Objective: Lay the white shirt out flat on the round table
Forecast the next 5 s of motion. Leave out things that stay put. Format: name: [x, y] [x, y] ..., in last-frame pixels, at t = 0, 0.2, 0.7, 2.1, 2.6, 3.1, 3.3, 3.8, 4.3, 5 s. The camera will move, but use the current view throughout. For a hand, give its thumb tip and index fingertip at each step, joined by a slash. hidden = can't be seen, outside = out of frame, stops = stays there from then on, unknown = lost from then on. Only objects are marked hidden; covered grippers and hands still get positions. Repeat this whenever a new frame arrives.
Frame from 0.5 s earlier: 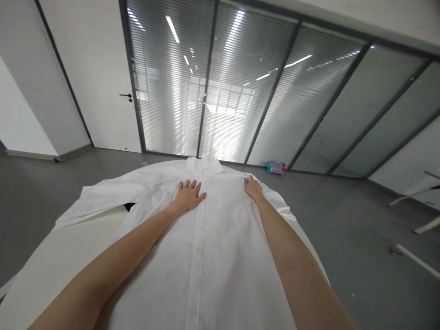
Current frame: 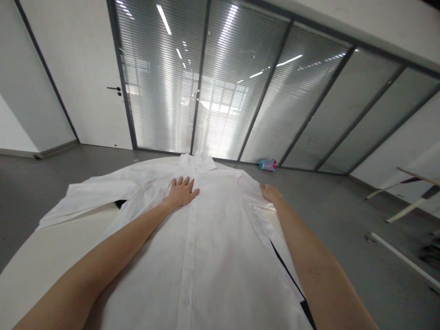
left hand: [198, 191]/[195, 181] [198, 191]/[195, 181] [188, 178]/[188, 179] [125, 162]/[120, 160] [180, 190]/[180, 181] stops
right hand: [258, 181]/[261, 183] [226, 176]/[229, 171] [240, 178]/[245, 177] [248, 187]/[251, 184] [249, 188]/[252, 185] [250, 189]/[251, 186] [250, 189]/[251, 186] [250, 189]/[250, 186] [250, 189]/[250, 186] [232, 187]/[234, 181]

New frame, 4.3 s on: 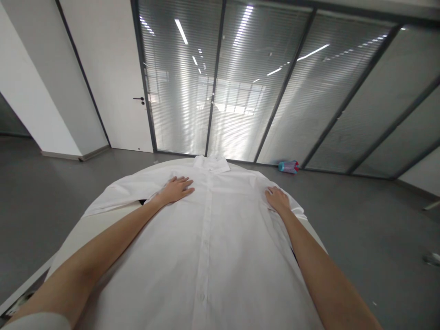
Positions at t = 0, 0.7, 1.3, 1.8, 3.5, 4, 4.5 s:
right hand: [267, 191]/[267, 188] [247, 189]/[249, 183] [238, 178]/[241, 174] [281, 185]/[285, 189] [299, 218]/[290, 223] [310, 214]/[298, 219] [308, 202]/[303, 201]

